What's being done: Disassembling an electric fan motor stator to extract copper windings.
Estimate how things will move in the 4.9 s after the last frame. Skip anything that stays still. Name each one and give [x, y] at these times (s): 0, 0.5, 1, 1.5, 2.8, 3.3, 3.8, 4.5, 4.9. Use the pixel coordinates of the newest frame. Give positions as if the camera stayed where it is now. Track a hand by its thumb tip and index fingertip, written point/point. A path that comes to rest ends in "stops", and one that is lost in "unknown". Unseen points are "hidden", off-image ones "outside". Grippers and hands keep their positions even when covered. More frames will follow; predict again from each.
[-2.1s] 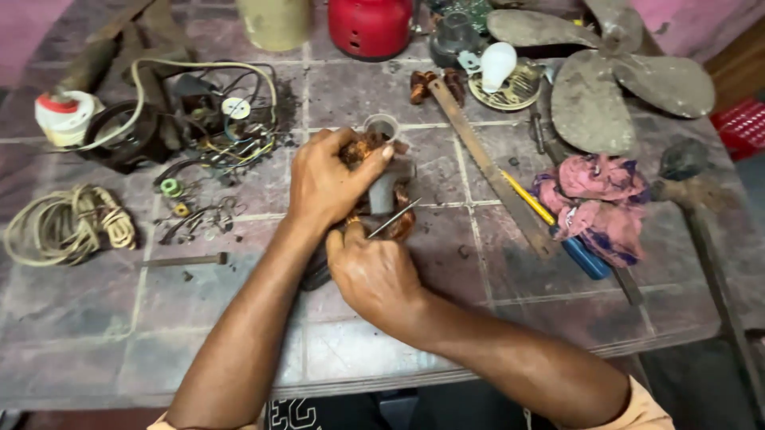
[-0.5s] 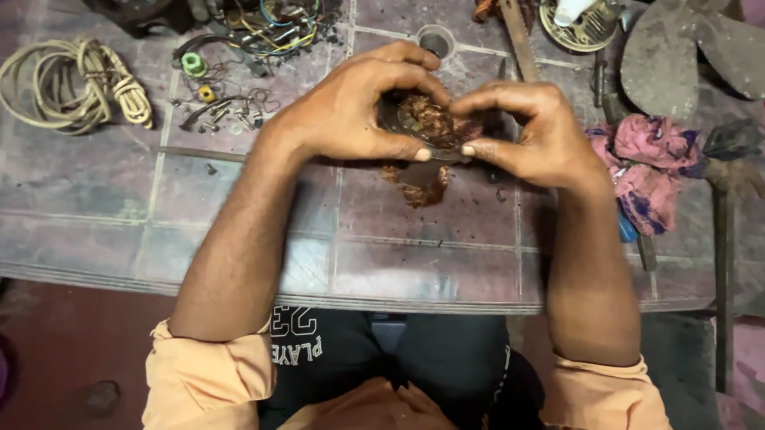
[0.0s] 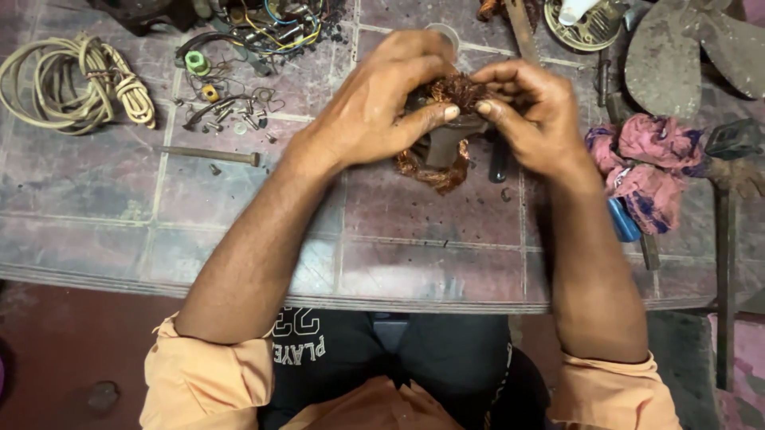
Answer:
fan motor stator with copper windings: [442, 125] [448, 124] [445, 129] [446, 130] [450, 148] [476, 153] [454, 137] [448, 126] [451, 128]
left hand: [447, 120]/[448, 75] [459, 120]/[452, 79] [446, 118]/[444, 82] [448, 127]/[445, 90] [471, 166]/[477, 141] [498, 164]/[500, 121] [466, 150]/[442, 83] [460, 138]/[449, 86] [461, 143]/[462, 121]
right hand: [478, 106]/[477, 79] [481, 90]/[490, 56] [503, 97]/[488, 77] [475, 114]/[461, 104] [476, 109]/[471, 109] [483, 103]/[481, 115] [489, 150]/[483, 105] [471, 94]/[463, 82] [467, 96]/[462, 89]

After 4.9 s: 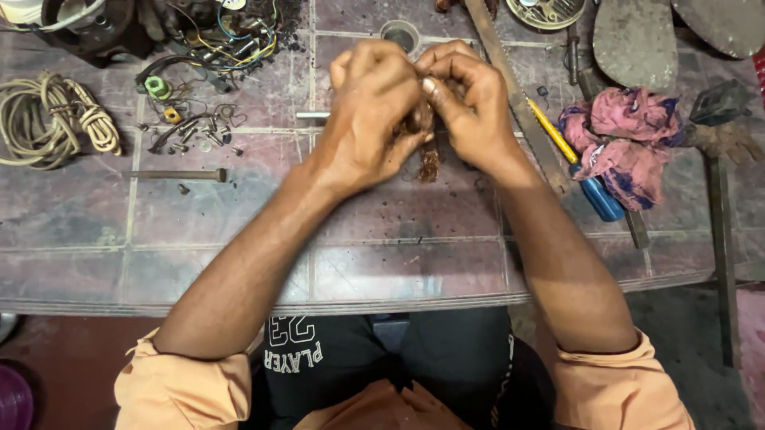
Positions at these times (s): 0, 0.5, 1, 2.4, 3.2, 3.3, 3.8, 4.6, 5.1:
fan motor stator with copper windings: [415, 119] [406, 114] [388, 110] [391, 103] [384, 90] [385, 89] [392, 96] [395, 115] [394, 119]
black-handled screwdriver: [468, 118] [468, 118] [468, 118] [468, 118] [507, 58] [519, 71] [500, 92] [469, 181] [469, 158]
left hand: [425, 134]/[420, 111] [415, 163]/[405, 96] [393, 92]/[381, 71] [379, 85]/[370, 69] [398, 136]/[363, 51] [400, 135]/[367, 53] [406, 140]/[373, 65] [402, 157]/[398, 94] [391, 151]/[389, 98]
right hand: [428, 86]/[422, 79] [438, 111]/[413, 60] [412, 95]/[395, 76] [474, 54]/[472, 42] [535, 63]/[538, 50] [546, 69]/[566, 63] [537, 90]/[539, 90] [480, 184]/[464, 163] [478, 180]/[463, 142]

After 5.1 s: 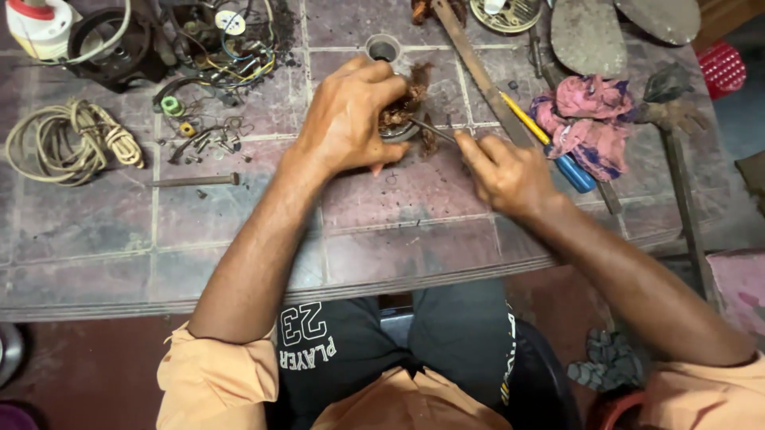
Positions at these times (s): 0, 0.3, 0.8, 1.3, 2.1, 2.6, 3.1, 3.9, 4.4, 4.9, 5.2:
fan motor stator with copper windings: [399, 116] [393, 110] [401, 119] [389, 111] [372, 95] [375, 101] [375, 109] [374, 107] [379, 101] stops
black-handled screwdriver: [466, 146] [463, 158] [458, 126] [451, 82] [447, 83] [420, 108] [412, 123] [421, 113] [433, 117] [449, 88] [428, 115]
left hand: [399, 144]/[394, 98] [396, 136]/[395, 82] [396, 143]/[399, 94] [386, 133]/[375, 76] [368, 120]/[353, 65] [406, 114]/[338, 43] [386, 119]/[359, 60] [390, 118]/[369, 75] [395, 95]/[362, 64] stops
right hand: [476, 165]/[460, 133] [460, 164]/[446, 154] [480, 114]/[466, 101] [467, 90]/[465, 58] [430, 93]/[432, 96] [400, 136]/[401, 118] [405, 144]/[398, 131] [412, 140]/[404, 133] [419, 141]/[424, 138] [423, 115]/[427, 111] [413, 145]/[419, 138]

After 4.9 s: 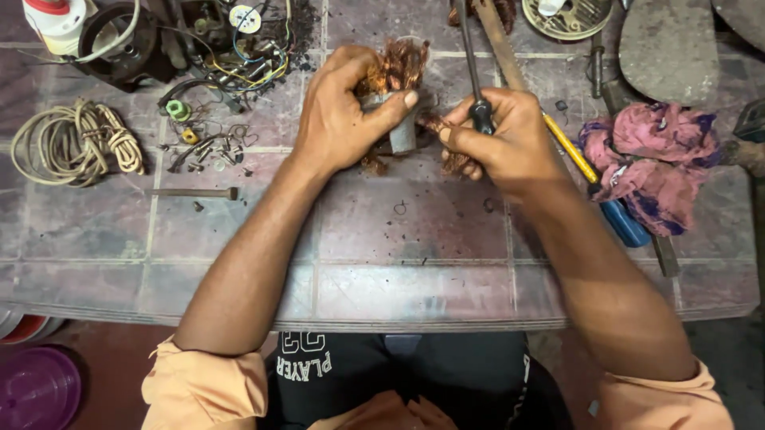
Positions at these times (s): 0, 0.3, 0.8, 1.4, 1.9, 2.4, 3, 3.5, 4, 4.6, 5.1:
fan motor stator with copper windings: [394, 107] [393, 108] [396, 110] [405, 128] [344, 100] [346, 97] [416, 158] [427, 165] [430, 168] [437, 171] [431, 174]
black-handled screwdriver: [479, 105] [454, 127] [477, 109] [520, 76] [490, 126] [462, 136] [477, 239] [458, 213] [536, 184] [506, 276] [482, 275]
left hand: [408, 102]/[380, 68] [410, 100]/[379, 62] [417, 107]/[374, 52] [421, 154]/[402, 103] [365, 123]/[342, 69] [366, 118]/[350, 75] [427, 187]/[429, 146] [442, 198]/[429, 148] [443, 196]/[431, 147] [455, 191]/[448, 152] [437, 185]/[430, 151]
right hand: [444, 134]/[450, 129] [433, 161]/[441, 152] [441, 130]/[452, 124] [512, 85]/[493, 63] [497, 141]/[481, 125] [467, 148]/[445, 136] [473, 247]/[473, 226] [447, 222]/[452, 197] [521, 193]/[532, 162] [499, 298]/[512, 250] [480, 298]/[487, 252]

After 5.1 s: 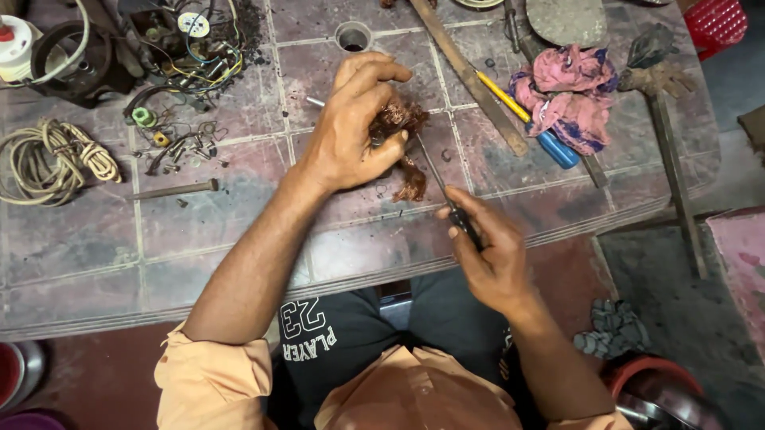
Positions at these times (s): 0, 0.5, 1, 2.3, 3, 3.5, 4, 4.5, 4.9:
black-handled screwdriver: [453, 209] [464, 167] [445, 208] [462, 228] [447, 208] [434, 181] [454, 181] [443, 220] [434, 210]
left hand: [399, 139]/[387, 113] [403, 142]/[386, 114] [405, 141]/[388, 115] [404, 150]/[394, 123] [402, 150]/[398, 123] [416, 152]/[396, 126] [410, 154]/[390, 126] [406, 151]/[392, 127] [409, 153]/[396, 127]
right hand: [456, 230]/[453, 188] [456, 180]/[472, 139] [444, 221]/[443, 189] [466, 243]/[463, 212] [451, 221]/[448, 188] [433, 195]/[434, 165] [449, 197]/[457, 162] [446, 240]/[444, 204] [437, 224]/[435, 189]

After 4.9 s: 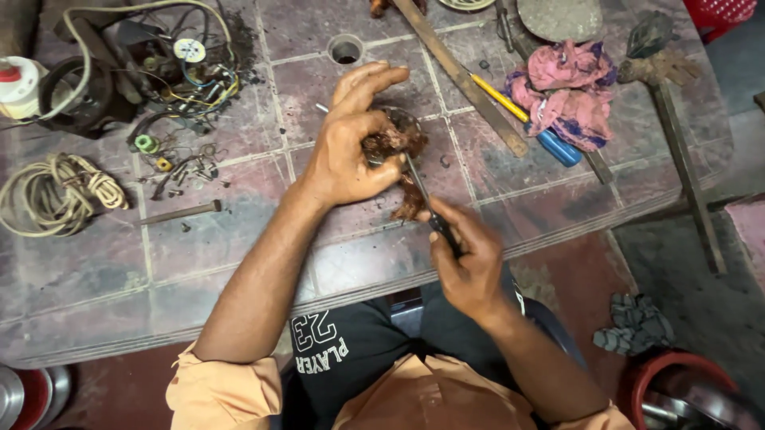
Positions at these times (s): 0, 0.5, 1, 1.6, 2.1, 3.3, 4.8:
black-handled screwdriver: [434, 219] [425, 185] [426, 187] [425, 169] [427, 181] [441, 183] [445, 212]
left hand: [405, 162]/[390, 136] [405, 165]/[384, 139] [402, 153]/[390, 132] [409, 151]/[390, 130] [403, 156]/[393, 135] [411, 163]/[393, 128] [413, 148]/[404, 117]
right hand: [438, 233]/[434, 197] [424, 197]/[421, 162] [426, 199]/[428, 170] [423, 181]/[422, 152] [426, 191]/[427, 162] [444, 196]/[446, 167] [445, 225]/[445, 195]

